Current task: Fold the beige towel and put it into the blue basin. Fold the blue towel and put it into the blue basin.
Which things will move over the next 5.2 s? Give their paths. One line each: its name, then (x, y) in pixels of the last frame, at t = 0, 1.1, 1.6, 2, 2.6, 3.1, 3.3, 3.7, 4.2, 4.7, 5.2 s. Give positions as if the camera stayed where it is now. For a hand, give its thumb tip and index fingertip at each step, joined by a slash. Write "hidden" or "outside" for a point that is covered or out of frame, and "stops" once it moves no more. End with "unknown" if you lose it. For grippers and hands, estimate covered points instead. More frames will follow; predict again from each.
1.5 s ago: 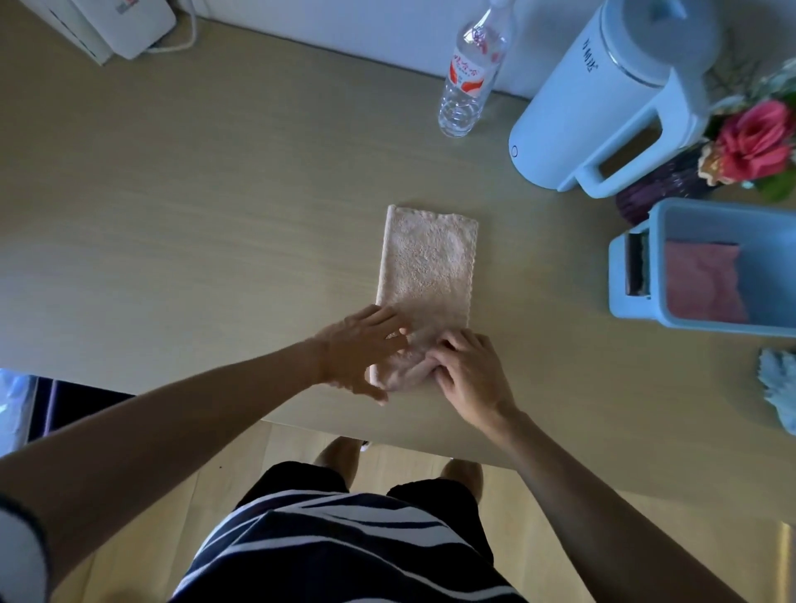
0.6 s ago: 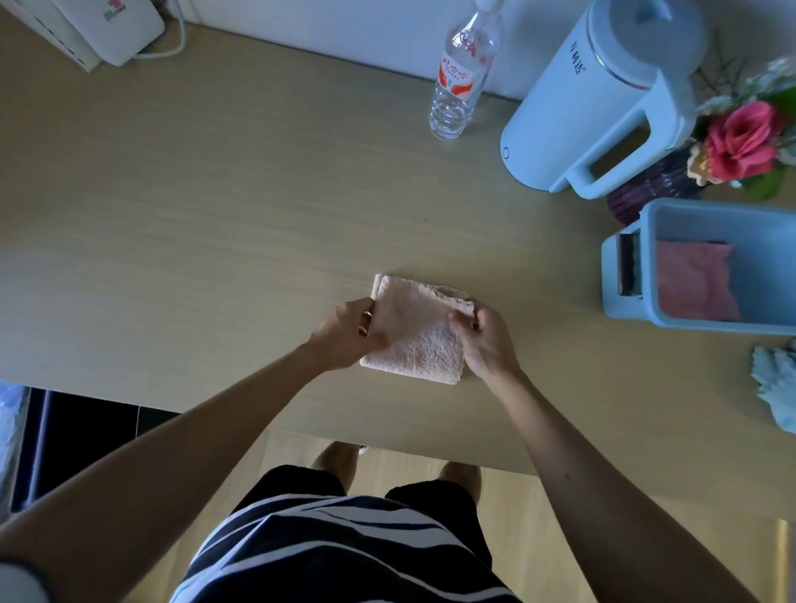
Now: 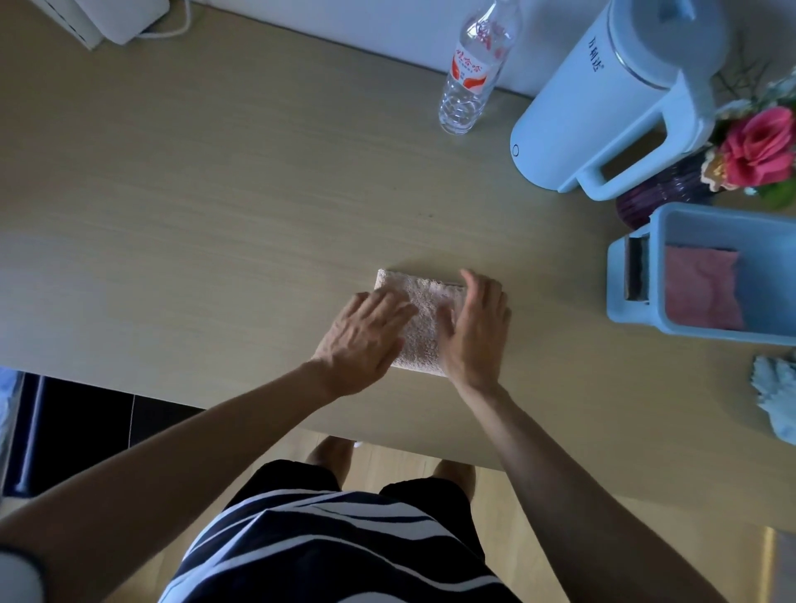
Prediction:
beige towel: (422, 322) (420, 333) (615, 278) outside (720, 282) (706, 285) (688, 287) (720, 291) (723, 280) stops
light blue towel: (777, 394) (777, 394) (777, 394) (777, 394) (777, 394) (777, 394) (777, 394) (777, 394) (775, 373) (769, 389) (700, 322)
left hand: (402, 336)/(410, 305) (418, 309)/(408, 296) (603, 286)/(604, 199) (777, 295)/outside (716, 295)/(718, 266) (707, 291)/(701, 266) (688, 310)/(690, 264) (718, 303)/(711, 251) outside outside (766, 335)/outside
right hand: (443, 302)/(466, 274) (472, 378)/(523, 343) (625, 319)/(680, 284) outside (783, 282)/(768, 255) (756, 288)/(740, 262) (734, 288)/(718, 266) (752, 279)/(760, 258) (769, 408)/outside outside outside

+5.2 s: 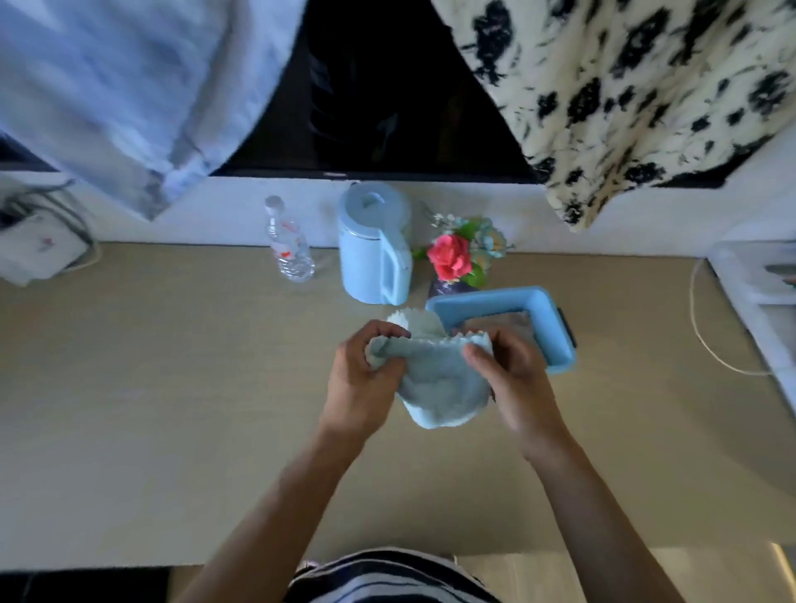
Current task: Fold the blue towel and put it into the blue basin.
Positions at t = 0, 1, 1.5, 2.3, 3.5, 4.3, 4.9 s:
light blue towel: (435, 372) (281, 362) (283, 357) (276, 384) (307, 433) (309, 416) (304, 418)
left hand: (397, 368)/(410, 348) (236, 293)/(230, 299) (199, 293)/(198, 297) (186, 425)/(187, 425) (235, 404)/(234, 390) (297, 440)/(287, 388) (300, 522)/(302, 482)
right hand: (464, 348)/(476, 363) (285, 349)/(323, 342) (333, 335)/(351, 325) (377, 405)/(360, 413) (385, 387)/(382, 375) (355, 463)/(366, 417) (355, 471)/(339, 467)

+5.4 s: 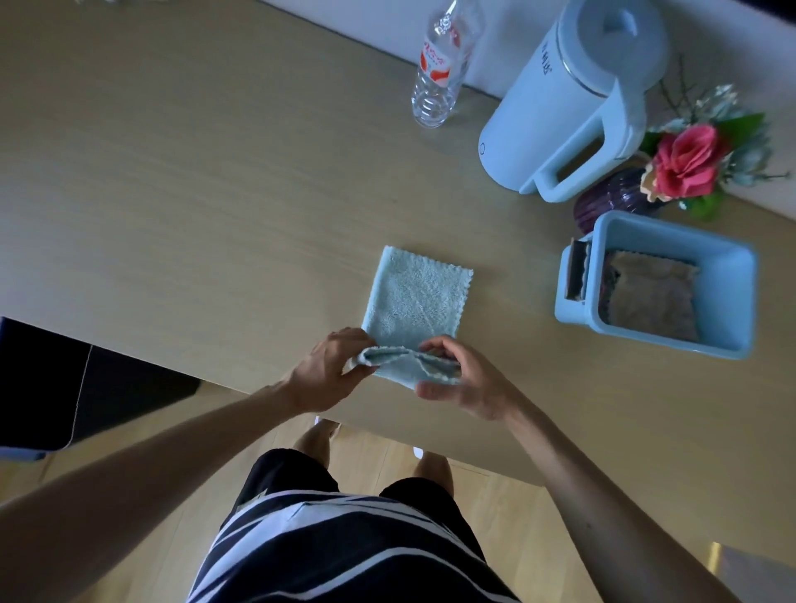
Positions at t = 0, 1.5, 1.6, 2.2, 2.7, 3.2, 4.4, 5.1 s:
light blue towel: (414, 316) (420, 296) (419, 297) (421, 308) (443, 304) (642, 241) (654, 291) (644, 294)
left hand: (378, 358)/(373, 361) (408, 334)/(410, 285) (408, 328)/(402, 280) (409, 300)/(416, 247) (426, 295)/(426, 286) (637, 248)/(616, 207) (638, 321)/(635, 276) (634, 326)/(636, 270)
right hand: (412, 390)/(418, 359) (421, 317)/(432, 281) (416, 321)/(434, 284) (448, 335)/(488, 297) (451, 337)/(497, 298) (660, 289)/(693, 274) (700, 310)/(686, 279) (680, 302)/(667, 271)

